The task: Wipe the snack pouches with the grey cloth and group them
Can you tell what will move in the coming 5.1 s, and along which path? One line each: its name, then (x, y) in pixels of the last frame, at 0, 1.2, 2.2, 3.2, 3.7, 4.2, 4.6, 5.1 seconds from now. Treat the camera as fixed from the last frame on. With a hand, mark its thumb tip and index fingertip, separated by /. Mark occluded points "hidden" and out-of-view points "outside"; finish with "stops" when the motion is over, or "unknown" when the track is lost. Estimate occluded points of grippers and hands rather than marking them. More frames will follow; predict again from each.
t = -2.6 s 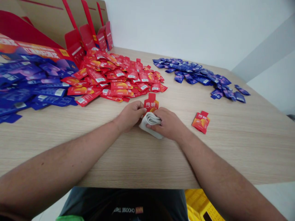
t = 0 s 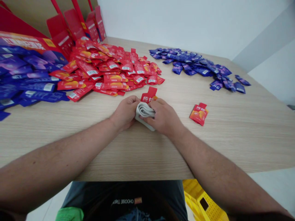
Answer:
folded grey cloth: (145, 115) (163, 98) (155, 107) (164, 99) (150, 108) (157, 101) (158, 101) (159, 101)
red snack pouch: (148, 98) (149, 119) (143, 117) (145, 102) (146, 107) (147, 113) (148, 118) (149, 119)
left hand: (145, 105)/(140, 104) (150, 114)/(144, 114) (146, 108)/(140, 108) (143, 98)/(141, 99) unknown
right hand: (141, 115)/(147, 111) (157, 97)/(164, 98) (148, 107)/(157, 106) (161, 94)/(159, 93) (145, 106)/(152, 105) (151, 101)/(158, 101) (155, 99)/(161, 100) (156, 98)/(162, 99)

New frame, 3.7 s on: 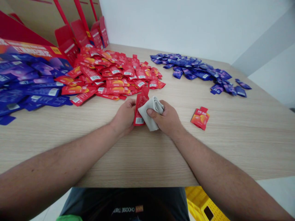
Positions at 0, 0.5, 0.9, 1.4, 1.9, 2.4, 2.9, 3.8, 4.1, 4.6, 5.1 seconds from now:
folded grey cloth: (151, 112) (158, 106) (159, 106) (161, 105) (162, 105) (155, 111) (150, 117) (152, 122) (153, 119) (158, 109) (169, 100)
red snack pouch: (148, 112) (149, 117) (150, 122) (151, 124) (151, 123) (148, 115) (148, 101) (145, 106) (147, 109) (145, 110) (151, 115)
right hand: (147, 110)/(153, 110) (152, 106)/(160, 106) (157, 103)/(162, 105) (157, 103)/(163, 104) (156, 104)/(162, 105) (149, 113)/(157, 112) (145, 119)/(152, 115) (149, 120)/(153, 115) (151, 115)/(156, 111) (153, 107)/(158, 107) (162, 99)/(168, 100)

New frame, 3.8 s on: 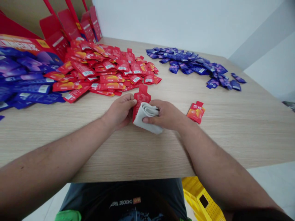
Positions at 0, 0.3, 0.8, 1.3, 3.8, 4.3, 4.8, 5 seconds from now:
folded grey cloth: (147, 117) (148, 114) (154, 104) (164, 94) hidden hidden hidden (166, 90)
red snack pouch: (140, 101) (142, 104) (140, 105) (147, 110) hidden hidden hidden hidden
red snack pouch: (196, 112) (196, 112) (196, 112) (196, 112) (196, 113) (198, 118) (180, 83) (151, 104)
left hand: (140, 103)/(133, 104) (142, 104)/(134, 105) (141, 100)/(141, 102) (144, 105)/(143, 103) (201, 114)/(193, 105) (203, 110)/(199, 110) (166, 73)/(162, 79) (146, 95)/(143, 99)
right hand: (144, 115)/(149, 110) (146, 110)/(152, 106) (148, 102)/(154, 102) (157, 93)/(163, 94) unknown

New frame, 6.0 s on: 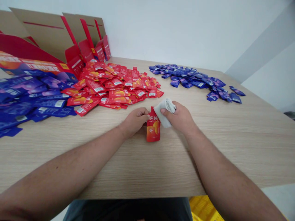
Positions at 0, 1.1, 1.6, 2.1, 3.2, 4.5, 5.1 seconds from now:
folded grey cloth: (165, 112) (162, 114) (162, 114) (162, 114) (159, 118) stops
red snack pouch: (153, 126) (153, 128) (153, 128) (153, 131) (152, 133) (151, 132) (152, 135)

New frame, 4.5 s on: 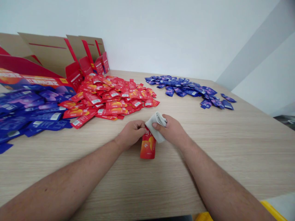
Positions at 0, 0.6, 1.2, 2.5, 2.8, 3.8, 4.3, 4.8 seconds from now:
folded grey cloth: (156, 126) (156, 126) (156, 130) (150, 135) (149, 137) (159, 137) (165, 121) (153, 125)
red snack pouch: (148, 143) (149, 146) (149, 146) (148, 123) (148, 123) (145, 127) (153, 127) (153, 133)
left hand: (147, 131)/(143, 133) (147, 132)/(144, 134) (148, 132)/(146, 134) (145, 125)/(140, 125) (145, 124)/(140, 125) (144, 124)/(143, 122) (147, 124)/(144, 124) unknown
right hand: (152, 126)/(157, 126) (154, 124)/(158, 124) (152, 127)/(156, 127) (145, 141)/(150, 135) (146, 141)/(150, 134) (155, 140)/(156, 135) (159, 119)/(157, 118) (150, 123)/(154, 123)

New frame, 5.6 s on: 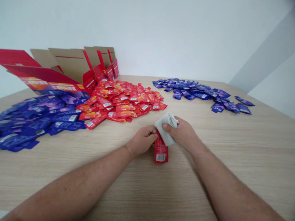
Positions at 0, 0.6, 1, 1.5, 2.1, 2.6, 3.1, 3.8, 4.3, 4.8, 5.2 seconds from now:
folded grey cloth: (166, 128) (166, 129) (164, 135) (164, 144) (168, 129) (161, 140) (176, 121) (167, 127) (166, 127) (162, 128) (161, 131)
red snack pouch: (161, 147) (160, 147) (158, 142) (155, 128) (162, 143) (158, 137) (155, 132) hidden hidden hidden hidden
left hand: (158, 136)/(154, 138) (157, 136)/(154, 137) (158, 132)/(153, 133) (152, 125)/(147, 127) (159, 134)/(155, 134) (157, 133)/(153, 132) (151, 125)/(146, 125) (131, 82)/(128, 80) unknown
right hand: (162, 126)/(166, 126) (161, 129)/(165, 128) (160, 134)/(161, 131) (162, 148)/(161, 142) (165, 132)/(168, 128) (159, 143)/(162, 137) (170, 123)/(174, 122) (165, 125)/(168, 126) (164, 126)/(167, 126) (161, 130)/(162, 126) (161, 131)/(160, 124)

